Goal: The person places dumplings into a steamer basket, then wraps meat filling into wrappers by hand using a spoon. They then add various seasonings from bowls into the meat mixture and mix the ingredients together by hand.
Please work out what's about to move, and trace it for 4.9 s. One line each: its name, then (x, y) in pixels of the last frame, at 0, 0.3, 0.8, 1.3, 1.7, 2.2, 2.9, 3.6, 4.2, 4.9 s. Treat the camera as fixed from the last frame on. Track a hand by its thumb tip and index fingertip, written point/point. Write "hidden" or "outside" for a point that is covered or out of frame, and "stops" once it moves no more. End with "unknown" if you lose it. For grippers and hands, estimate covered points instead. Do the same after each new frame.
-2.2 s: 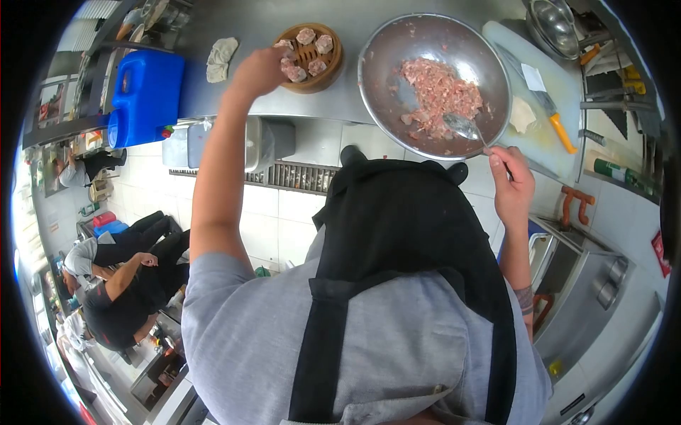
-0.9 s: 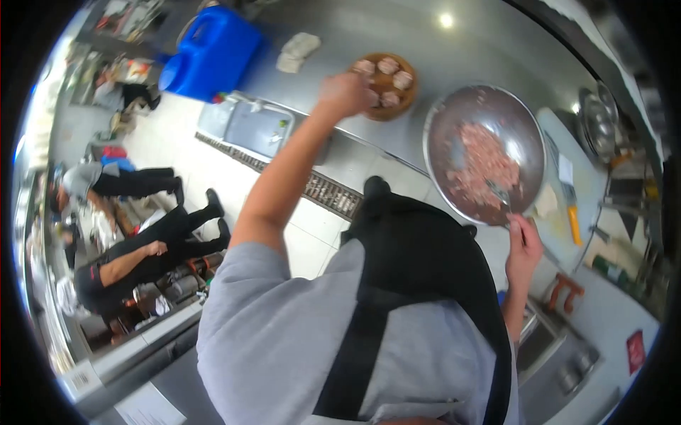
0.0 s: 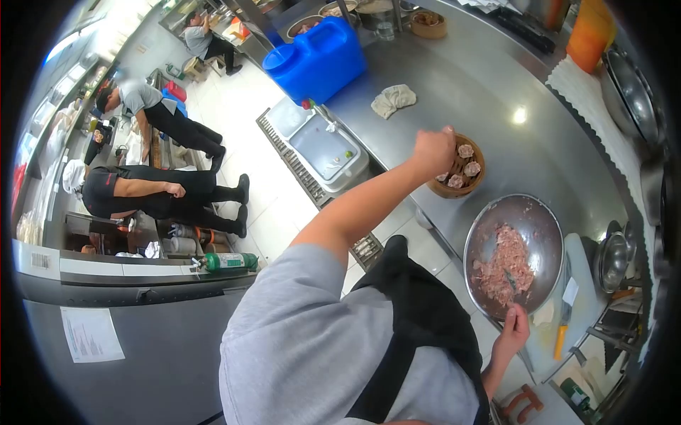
metal spoon: (513, 287) (558, 309) (576, 355) (576, 367) (573, 370) (574, 367) (564, 373) (575, 354) (570, 321) (551, 258)
square dumpling wrapper: hidden hidden hidden hidden hidden hidden hidden hidden (518, 285) (505, 250)
left hand: (446, 152)/(444, 139) (510, 213)/(509, 196) (540, 331)/(552, 320) (546, 323)/(559, 306) (543, 320)/(556, 307) (532, 331)/(532, 327) (548, 320)/(556, 312) (556, 351)/(561, 346) (511, 266)/(517, 252) (504, 265)/(516, 250)
right hand: (513, 309)/(511, 305) (541, 334)/(537, 328) (562, 372)/(561, 368) (564, 382)/(563, 377) (562, 384)/(560, 381) (562, 383)/(560, 380) (554, 386)/(552, 384) (552, 369)/(559, 364) (529, 293)/(532, 291) (532, 283)/(533, 280)

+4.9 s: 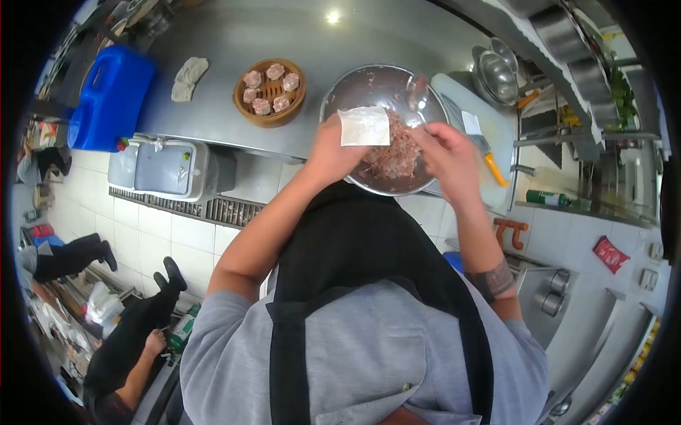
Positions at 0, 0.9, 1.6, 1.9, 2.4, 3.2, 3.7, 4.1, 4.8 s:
metal spoon: (418, 101) (389, 113) (361, 124) (363, 127) (366, 125) (358, 157) (399, 130) (382, 133) (388, 133)
square dumpling wrapper: (364, 126) (340, 139) (330, 138) (331, 138) (330, 139) (325, 140) (334, 125) (357, 126) (363, 141)
left hand: (374, 141)/(375, 119) (364, 136)/(364, 120) (344, 137)/(349, 121) (345, 136)/(348, 120) (346, 137)/(348, 122) (343, 131)/(348, 123) (350, 125)/(352, 115) (373, 135)/(372, 128) (378, 167)/(379, 143)
right hand: (415, 137)/(416, 133) (375, 150)/(380, 151) (373, 154)/(375, 143) (373, 152)/(380, 144) (382, 146)/(382, 137) (370, 165)/(364, 162) (422, 157)/(410, 142) (413, 164)/(397, 147) (438, 174)/(422, 147)

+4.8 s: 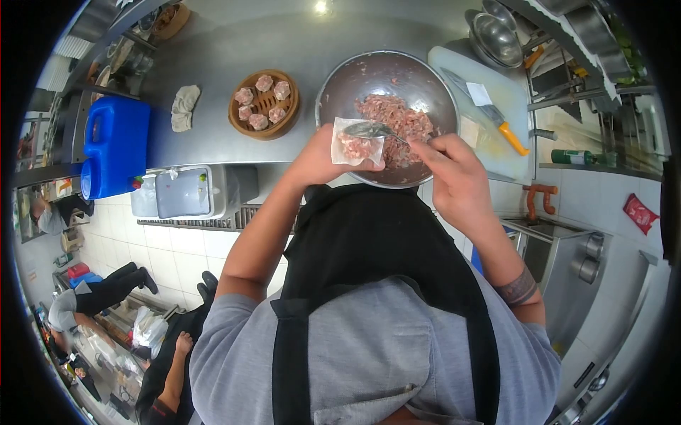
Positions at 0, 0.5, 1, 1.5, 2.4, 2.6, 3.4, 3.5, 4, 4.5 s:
metal spoon: (379, 132) (398, 150) (398, 144) (391, 145) (350, 134) (366, 114) (376, 155) (399, 168) (442, 172) (425, 150)
square dumpling wrapper: (358, 142) (361, 140) (364, 154) (367, 158) (321, 155) (297, 160) (281, 234) (290, 253) (330, 274) (289, 242)
left hand: (378, 168)/(375, 142) (389, 160)/(383, 138) (374, 163)/(373, 138) (389, 172)/(384, 141) (347, 165)/(325, 139) (321, 164)/(297, 149) (306, 226)/(280, 219) (318, 242)/(302, 243) (363, 270)/(332, 250) (321, 230)/(284, 223)
right hand: (441, 165)/(417, 141) (465, 177)/(438, 152) (477, 163)/(447, 145) (467, 167)/(436, 142) (450, 144)/(405, 121) (425, 143)/(406, 128) (425, 179)/(409, 164) (439, 188)/(424, 174) (471, 201)/(460, 187) (456, 184)/(443, 168)

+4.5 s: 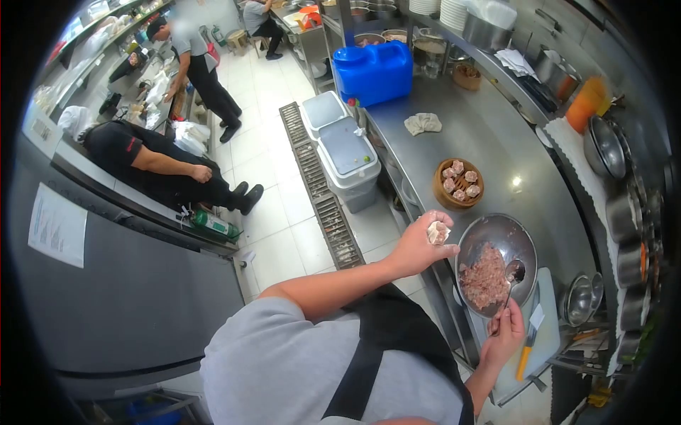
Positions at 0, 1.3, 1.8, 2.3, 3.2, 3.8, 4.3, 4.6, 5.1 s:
metal spoon: (513, 280) (520, 234) (506, 227) (509, 223) (513, 222) (513, 228) (505, 225) (505, 225) (526, 240)
square dumpling wrapper: (437, 233) (487, 208) (483, 223) (483, 223) (485, 225) (481, 224) (478, 224) (485, 222) (482, 207)
left hand: (455, 247)/(450, 224) (495, 226)/(498, 208) (491, 246)/(498, 226) (495, 245)/(498, 227) (497, 245)/(500, 227) (488, 241)/(494, 227) (487, 243)/(493, 229) (492, 242)/(502, 221) (500, 222)/(492, 209)
right hand: (507, 310)/(509, 298) (529, 267)/(532, 248) (528, 259)/(526, 241) (535, 256)/(531, 236) (537, 254)/(532, 233) (540, 259)/(537, 241) (533, 256)/(529, 236) (533, 257)/(528, 236) (544, 270)/(546, 251)

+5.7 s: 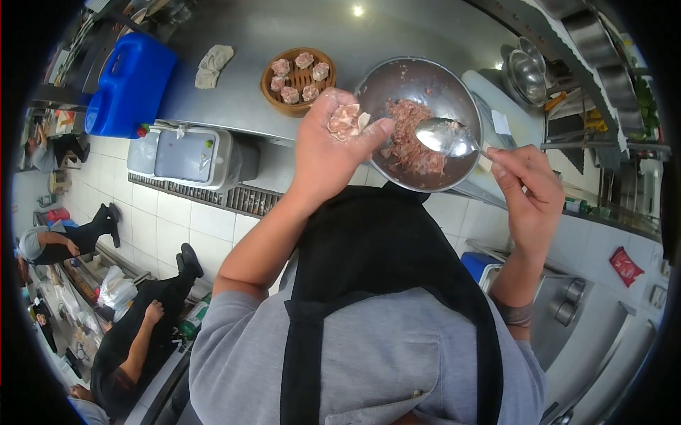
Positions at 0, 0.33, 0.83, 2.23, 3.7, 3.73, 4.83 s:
metal spoon: (458, 141) (429, 137) (422, 140) (417, 129) (398, 137) (397, 137) hidden
square dumpling wrapper: (347, 121) (362, 131) (362, 135) (395, 114) (373, 129) (371, 128) (307, 160)
left hand: (388, 126)/(367, 117) (397, 137)/(389, 120) (393, 144)/(379, 128) (441, 157)/(438, 127) (415, 150)/(403, 101) (411, 154)/(403, 102) (349, 187)/(335, 161)
right hand: (496, 169)/(495, 151) (483, 168)/(476, 146) (487, 167)/(471, 147) (438, 143)/(437, 135) (427, 148)/(424, 141) (428, 147)/(425, 140) (363, 146)/(361, 142)

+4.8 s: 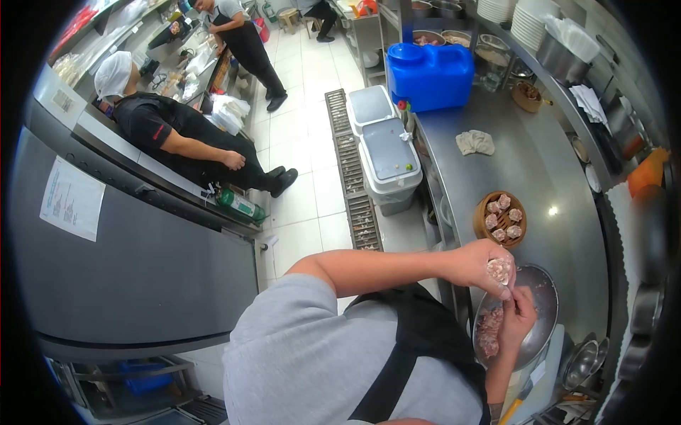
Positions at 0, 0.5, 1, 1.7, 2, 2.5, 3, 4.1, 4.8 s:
metal spoon: hidden hidden hidden (508, 294) (506, 295) (506, 297) (506, 328) (530, 393) outside
square dumpling wrapper: (500, 271) (503, 269) (502, 263) (496, 265) (504, 275) (510, 280) (516, 218) hidden (532, 273)
left hand: (499, 302)/(505, 286) (504, 300)/(509, 283) (516, 283)/(510, 273) (504, 296)/(507, 285) (511, 302)/(517, 280) (507, 293)/(525, 282) (514, 221)/(521, 214) (528, 255)/(530, 245) (509, 381)/(514, 387)
right hand: (506, 294)/(507, 292) (508, 294)/(509, 291) (507, 294)/(507, 291) (511, 303)/(511, 299) (511, 313)/(513, 308) (512, 316)/(514, 313) (507, 349)/(509, 347) (515, 398)/(514, 394) outside

